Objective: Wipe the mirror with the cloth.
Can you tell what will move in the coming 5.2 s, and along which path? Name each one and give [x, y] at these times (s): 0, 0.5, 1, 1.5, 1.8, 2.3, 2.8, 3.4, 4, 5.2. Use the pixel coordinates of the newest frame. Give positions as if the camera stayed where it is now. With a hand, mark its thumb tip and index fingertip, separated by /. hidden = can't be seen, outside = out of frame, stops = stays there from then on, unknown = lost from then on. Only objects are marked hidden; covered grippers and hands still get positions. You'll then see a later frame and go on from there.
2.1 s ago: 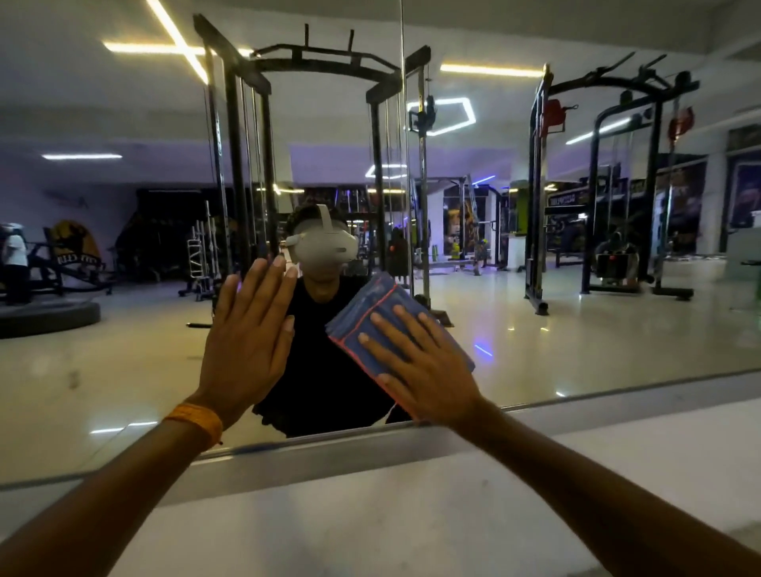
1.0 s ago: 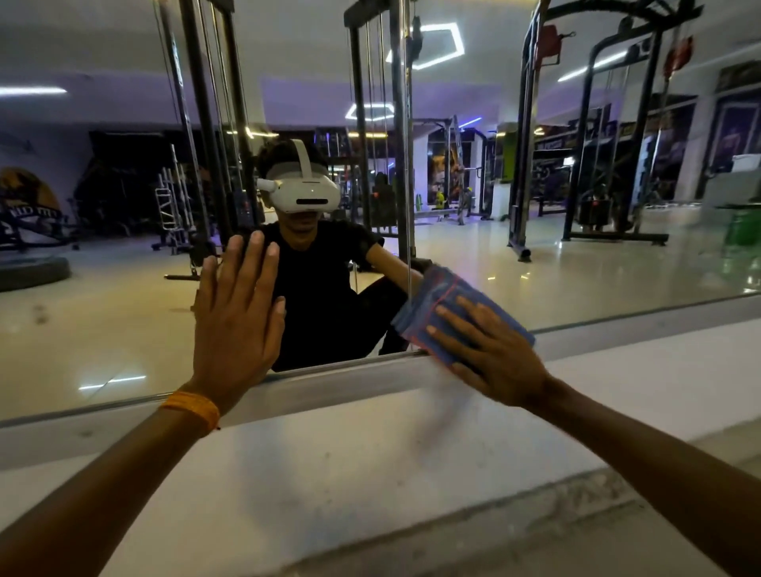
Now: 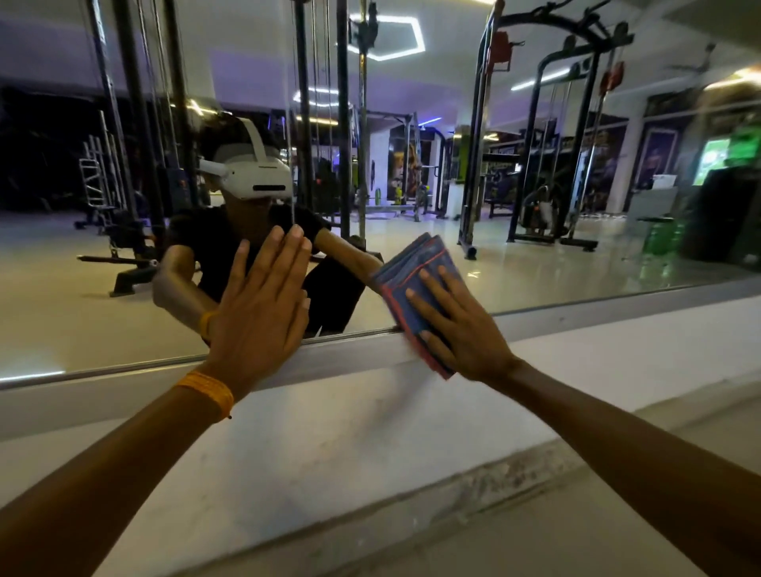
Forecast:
blue cloth with red trim: [423, 297] [471, 276] [489, 266] [488, 267] [459, 307] [452, 308] [434, 249] [380, 166] [471, 10] [565, 43]
left hand: [304, 289]/[298, 236] [353, 298]/[343, 248] [376, 262]/[372, 212] [350, 264]/[343, 214] [332, 285]/[328, 235] [300, 309]/[299, 260] [309, 243]/[300, 184] [284, 153]/[269, 81] [295, 40]/outside [385, 105]/[369, 33]
right hand: [420, 324]/[416, 282] [464, 296]/[461, 254] [479, 282]/[480, 242] [477, 283]/[481, 243] [445, 329]/[435, 294] [437, 342]/[427, 307] [406, 262]/[415, 218] [363, 208]/[356, 153] [448, 37]/outside [530, 62]/[551, 11]

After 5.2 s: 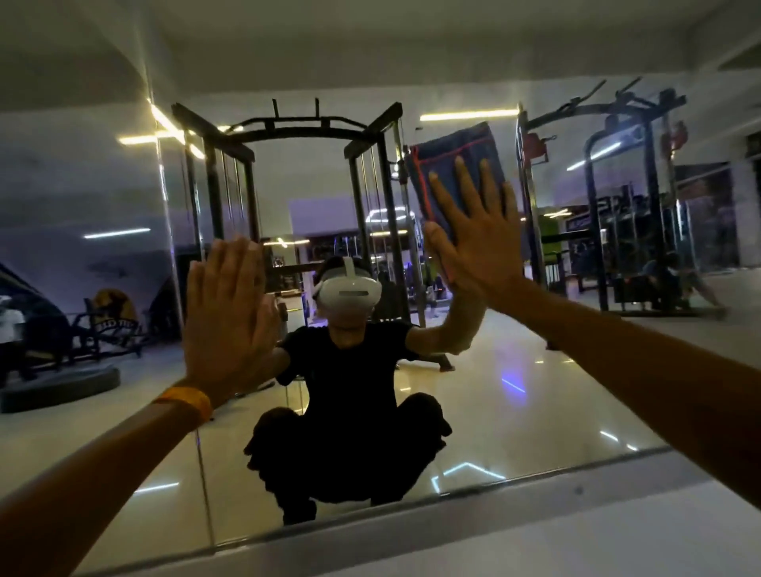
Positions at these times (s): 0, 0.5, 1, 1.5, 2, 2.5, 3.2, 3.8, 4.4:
blue cloth with red trim: [459, 196] [365, 253] [325, 270] [281, 317] [258, 329] [343, 382] [379, 458] [382, 454] [478, 450]
left hand: [271, 298]/[248, 245] [220, 380]/[205, 326] [179, 414]/[168, 361] [152, 431]/[143, 378] [133, 455]/[128, 401] [143, 458]/[129, 402] [245, 472]/[225, 417] [282, 466]/[274, 411] [365, 447]/[351, 397]
right hand: [426, 221]/[437, 174] [359, 281]/[341, 239] [311, 297]/[304, 251] [276, 342]/[265, 299] [252, 352]/[246, 308] [341, 404]/[327, 359] [368, 506]/[341, 469] [369, 506]/[346, 463] [479, 489]/[456, 448]

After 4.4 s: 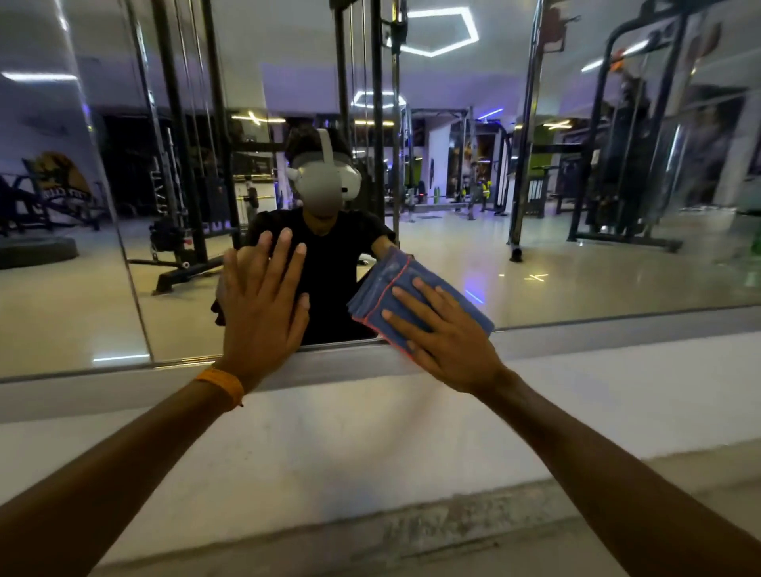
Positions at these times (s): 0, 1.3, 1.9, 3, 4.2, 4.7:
blue cloth with red trim: [413, 305] [502, 315] [432, 266] [428, 93] [405, 91] [405, 146]
left hand: [306, 292]/[294, 243] [324, 298]/[324, 251] [304, 251]/[301, 199] [281, 124]/[259, 52] [271, 120]/[247, 54] [258, 183]/[241, 122]
right hand: [407, 336]/[393, 302] [472, 340]/[477, 302] [406, 282]/[415, 238] [399, 126]/[414, 64] [366, 131]/[371, 68] [365, 177]/[374, 123]

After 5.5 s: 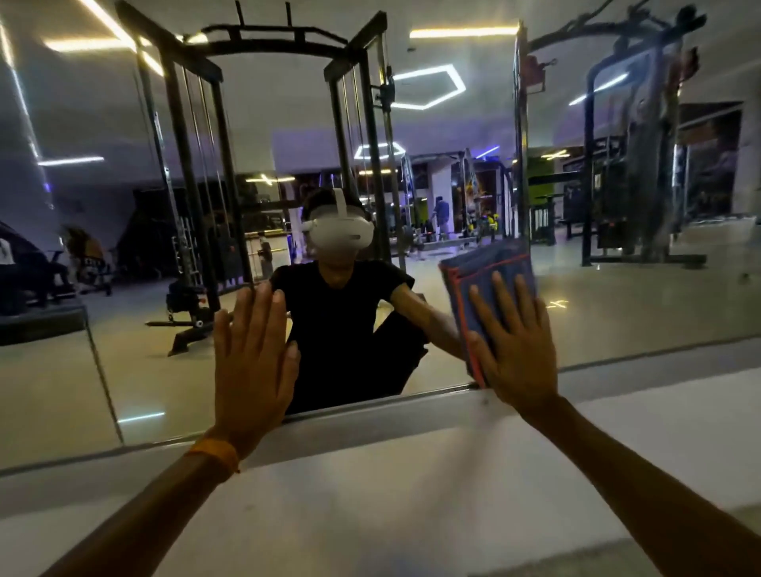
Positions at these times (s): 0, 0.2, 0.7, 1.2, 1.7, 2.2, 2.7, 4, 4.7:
blue cloth with red trim: [491, 307] [434, 342] [412, 366] [459, 359] [454, 367] [440, 417] [413, 431] [355, 392] [337, 414]
left hand: [292, 340]/[272, 292] [291, 348]/[274, 301] [271, 383]/[260, 334] [283, 391]/[274, 344] [311, 413]/[310, 365] [403, 415]/[405, 389] [408, 405]/[380, 369] [385, 389]/[360, 344] [368, 413]/[339, 371]
right hand: [470, 326]/[480, 283] [404, 373]/[402, 331] [390, 405]/[376, 365] [435, 399]/[438, 350] [455, 402]/[436, 365] [451, 408]/[430, 383] [436, 383]/[397, 397] [475, 373]/[472, 329] [499, 378]/[500, 335]

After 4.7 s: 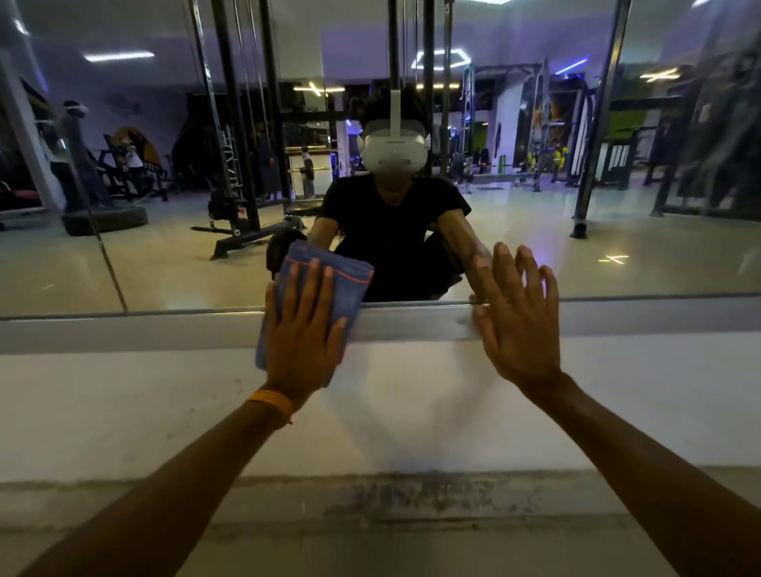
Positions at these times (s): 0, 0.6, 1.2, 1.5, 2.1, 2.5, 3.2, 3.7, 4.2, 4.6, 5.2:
blue cloth with red trim: [314, 309] [354, 317] [379, 317] [262, 317] [276, 322] [196, 322] [264, 326] [234, 328] [222, 328] [142, 326] [178, 323]
left hand: [344, 314]/[320, 270] [392, 326]/[378, 283] [413, 333]/[410, 293] [294, 323]/[274, 289] [310, 333]/[295, 293] [235, 324]/[208, 284] [294, 338]/[278, 298] [267, 342]/[255, 299] [257, 346]/[246, 303] [177, 340]/[160, 298] [209, 341]/[198, 297]
right hand: [482, 298]/[491, 254] [474, 309]/[487, 266] [449, 334]/[457, 291] [431, 326]/[431, 284] [357, 321]/[343, 279] [354, 322]/[344, 282] [367, 324]/[360, 282] [313, 320]/[309, 281] [316, 329]/[300, 288] [276, 331]/[269, 290] [269, 327]/[262, 286]

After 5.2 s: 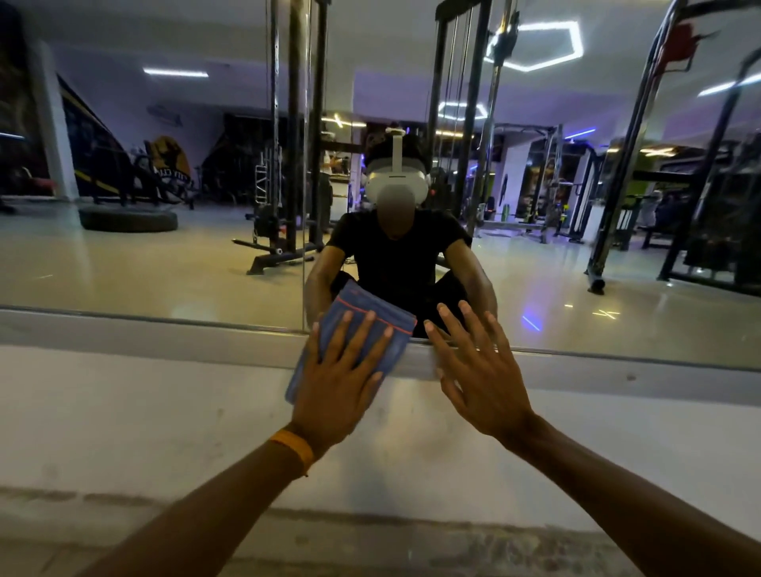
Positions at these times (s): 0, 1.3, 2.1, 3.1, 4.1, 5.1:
blue cloth with red trim: [352, 347] [227, 322] [227, 328] [186, 332] [159, 333] [111, 328]
left hand: [380, 369]/[375, 323] [254, 319]/[211, 294] [246, 325]/[199, 305] [204, 327]/[162, 312] [184, 331]/[149, 310] [131, 325]/[95, 304]
right hand: [440, 361]/[437, 319] [390, 357]/[382, 315] [364, 356]/[348, 316] [316, 355]/[303, 312] [269, 349]/[248, 306] [243, 340]/[225, 303]

